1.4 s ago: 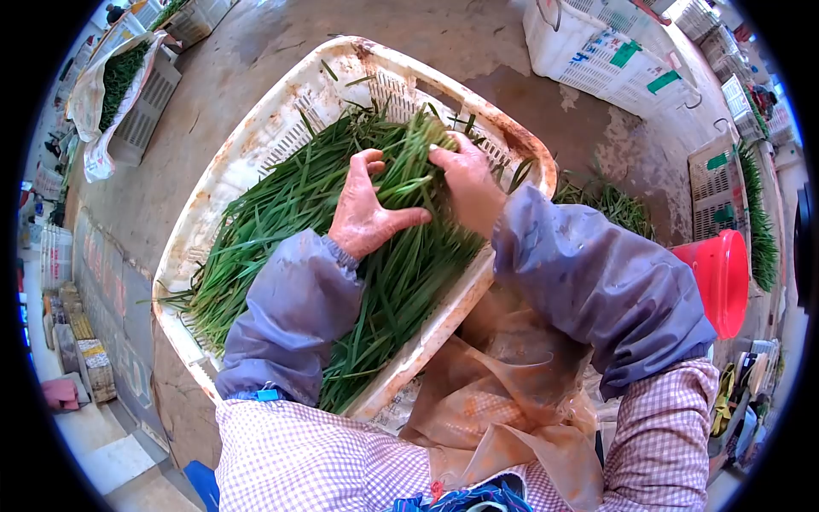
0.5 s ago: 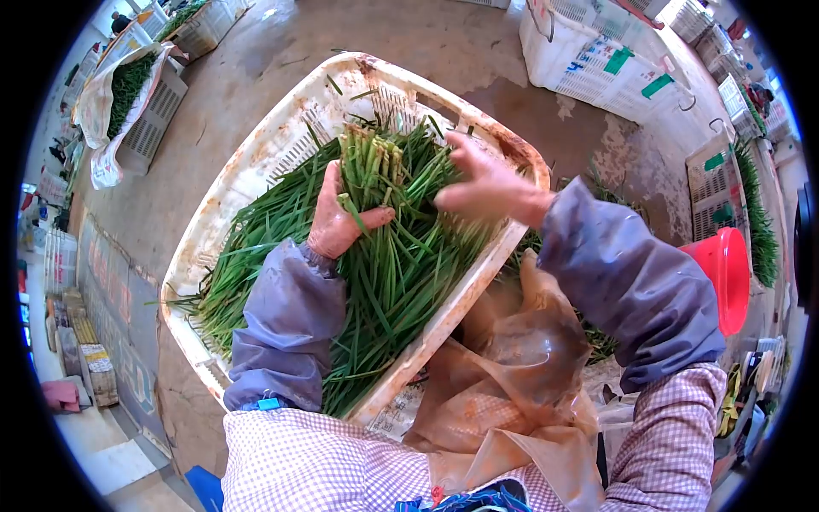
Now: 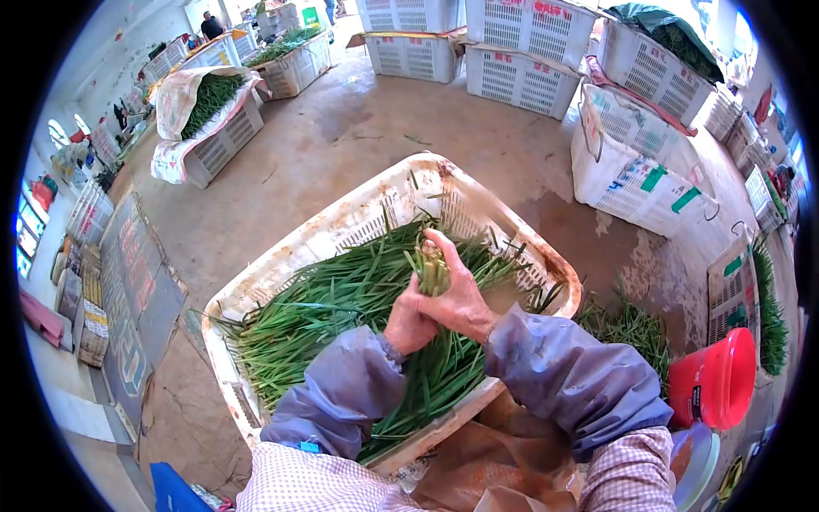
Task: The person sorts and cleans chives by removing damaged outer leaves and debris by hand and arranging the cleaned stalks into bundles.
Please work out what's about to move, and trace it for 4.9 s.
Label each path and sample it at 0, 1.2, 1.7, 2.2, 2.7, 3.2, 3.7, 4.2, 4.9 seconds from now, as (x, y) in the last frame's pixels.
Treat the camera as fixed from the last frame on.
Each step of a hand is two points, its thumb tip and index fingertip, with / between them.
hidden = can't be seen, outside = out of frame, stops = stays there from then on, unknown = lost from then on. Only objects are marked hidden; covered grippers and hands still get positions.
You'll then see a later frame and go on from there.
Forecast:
bunch of green chives: (431, 288) (436, 296) (667, 280) (627, 511) (615, 492) (554, 459) (600, 438) (641, 404) (629, 361)
left hand: (440, 301)/(439, 262) (482, 350)/(473, 324) (467, 402)/(488, 387) (674, 464)/(674, 423) (631, 492)/(617, 490) (582, 437)/(561, 452) (622, 442)/(607, 433) (629, 442)/(620, 430) (628, 417)/(608, 388)
right hand: (407, 299)/(431, 236) (485, 204)/(490, 191) (731, 213)/(739, 188) unknown

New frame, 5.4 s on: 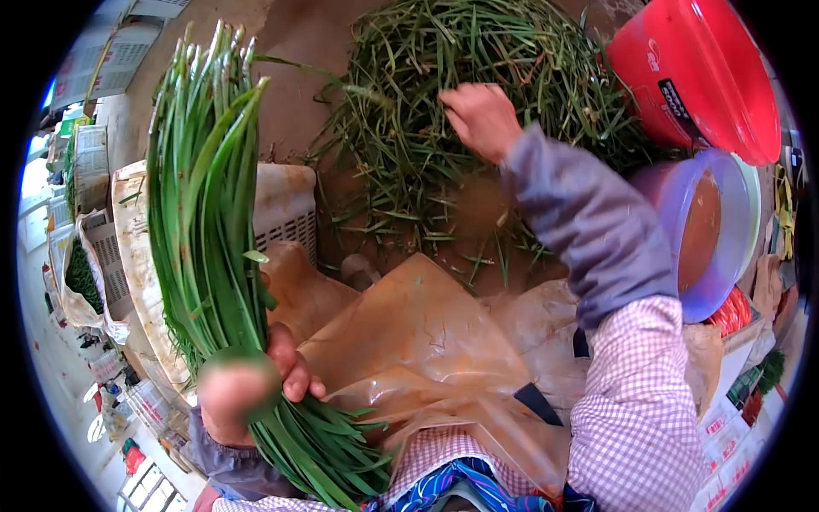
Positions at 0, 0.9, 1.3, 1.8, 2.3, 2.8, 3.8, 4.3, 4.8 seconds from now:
bunch of green chives: (211, 243) (324, 365) (299, 478) (281, 440) (274, 449) (276, 429) (292, 416) (290, 413) (284, 412)
left hand: (246, 368)/(262, 286) (367, 435)/(374, 385) outside/(314, 477) (310, 508)/(311, 466) outside/(314, 474) (303, 500)/(310, 462) (310, 495)/(316, 456) stops
right hand: (450, 116)/(446, 99) (430, 278)/(411, 254) (603, 241)/(516, 180) (521, 254)/(536, 190) (341, 487)/(352, 472) (539, 283)/(545, 251) (479, 312)/(479, 296) (360, 413)/(350, 399) (361, 425)/(354, 413)

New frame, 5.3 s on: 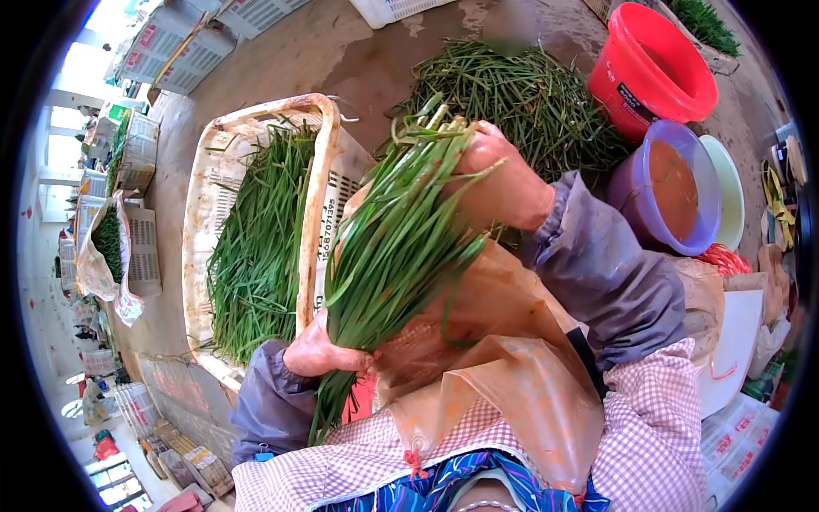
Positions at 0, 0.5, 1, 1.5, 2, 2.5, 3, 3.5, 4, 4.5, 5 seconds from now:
bunch of green chives: (390, 250) (407, 248) (400, 256) (411, 257) (402, 267) (409, 253) (410, 253) (412, 250) (408, 252) (421, 248) (419, 236)
left hand: (373, 367)/(388, 326) (381, 359)/(392, 306) (383, 362)/(389, 307) (381, 364)/(385, 307) (384, 366)/(382, 302) (374, 363)/(384, 311) (379, 363)/(384, 323) (383, 363)/(391, 325) (381, 362)/(389, 322) (376, 366)/(384, 317) (343, 331)/(349, 270)
right hand: (442, 189)/(430, 174) (471, 188)/(476, 136) (472, 175)/(461, 159) (557, 139)/(554, 102) (429, 210)/(429, 197) (571, 141)/(578, 118) (522, 113)/(500, 127) (482, 185)/(485, 178) (527, 182)/(518, 183) (549, 148)/(548, 149) (475, 180)/(472, 130)

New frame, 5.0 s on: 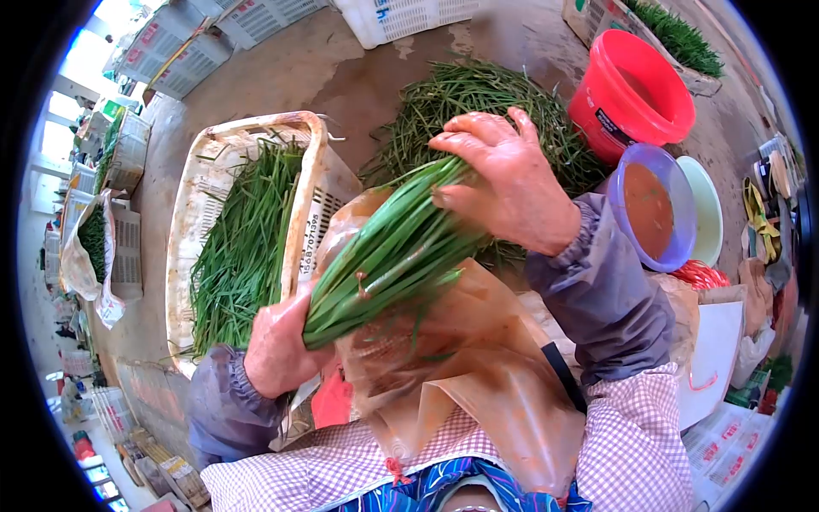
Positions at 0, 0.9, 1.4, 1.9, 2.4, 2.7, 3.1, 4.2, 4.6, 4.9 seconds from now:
bunch of green chives: (397, 250) (380, 263) (386, 278) (396, 272) (394, 287) (407, 275) (409, 272) (394, 282) (403, 275) (395, 281)
left hand: (323, 337)/(331, 280) (333, 325)/(308, 271) (321, 326)/(335, 282) (326, 331)/(338, 291) (325, 326)/(339, 292) (329, 324)/(332, 286) (335, 324)/(330, 283) (333, 321)/(339, 284) (336, 321)/(339, 280) (331, 330)/(333, 284)
right hand: (449, 199)/(448, 154) (461, 250)/(456, 247) (430, 209)/(417, 191) (523, 124)/(515, 126) (408, 226)/(401, 213) (447, 153)/(441, 151) (536, 213)/(523, 177) (421, 194)/(411, 192) (484, 187)/(480, 176) (430, 268)/(435, 262)

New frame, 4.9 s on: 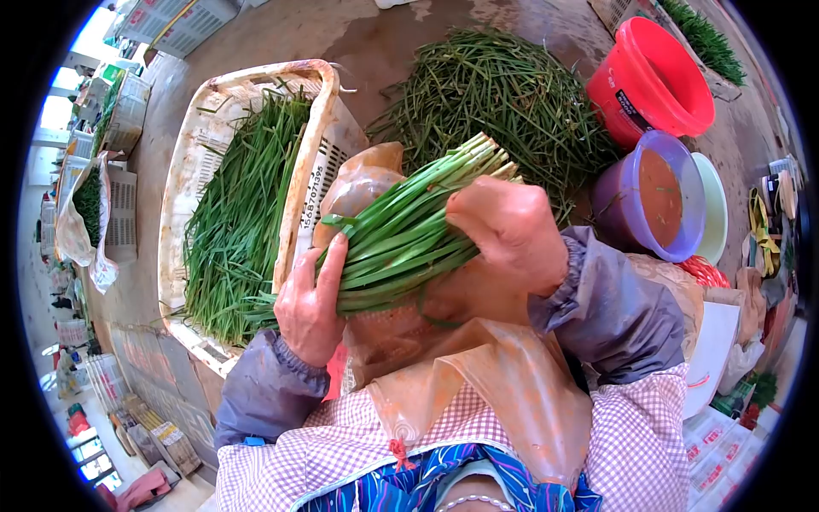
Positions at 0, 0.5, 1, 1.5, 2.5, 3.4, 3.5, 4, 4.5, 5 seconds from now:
bunch of green chives: (407, 237) (414, 231) (412, 225) (363, 188) (378, 205) (393, 203) (393, 202) (371, 195) (337, 175) (348, 185)
left hand: (332, 288)/(339, 236) (343, 285)/(328, 232) (341, 282)/(326, 230) (330, 308)/(338, 270) (340, 300)/(336, 236) (346, 293)/(339, 230) (346, 293)/(337, 229) (331, 309)/(337, 254) (329, 306)/(337, 279) (332, 311)/(341, 273)
right hand: (452, 222)/(458, 215) (586, 144)/(584, 138) (515, 114)/(509, 112) (522, 121)/(516, 122) (461, 138)/(453, 124) (506, 128)/(506, 115) (490, 138)/(491, 123) (527, 126)/(517, 115) (508, 147)/(501, 153) (452, 140)/(447, 150)

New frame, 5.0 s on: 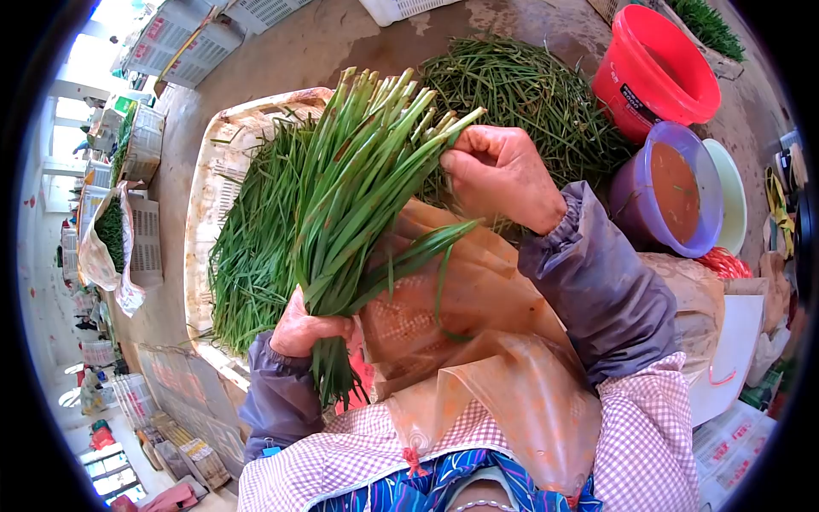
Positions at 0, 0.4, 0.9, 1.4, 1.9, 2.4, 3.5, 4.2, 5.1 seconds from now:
bunch of green chives: (356, 211) (361, 215) (365, 216) (435, 265) (455, 296) (494, 285) (501, 282) (536, 224) (498, 253)
left hand: (348, 332)/(355, 295) (350, 324)/(354, 296) (352, 329)/(351, 277) (366, 330)/(363, 278) (368, 294)/(342, 173) (523, 287)/(523, 218) (520, 286)/(519, 235) (554, 231)/(534, 201) (525, 233)/(520, 197)
right hand: (447, 162)/(445, 172) (524, 149)/(529, 145) (478, 210)/(466, 229) (515, 164)/(459, 161) (523, 160)/(494, 171) (546, 166)/(516, 171) (662, 126)/(653, 138) (655, 186)/(655, 189) (576, 209)/(551, 182)

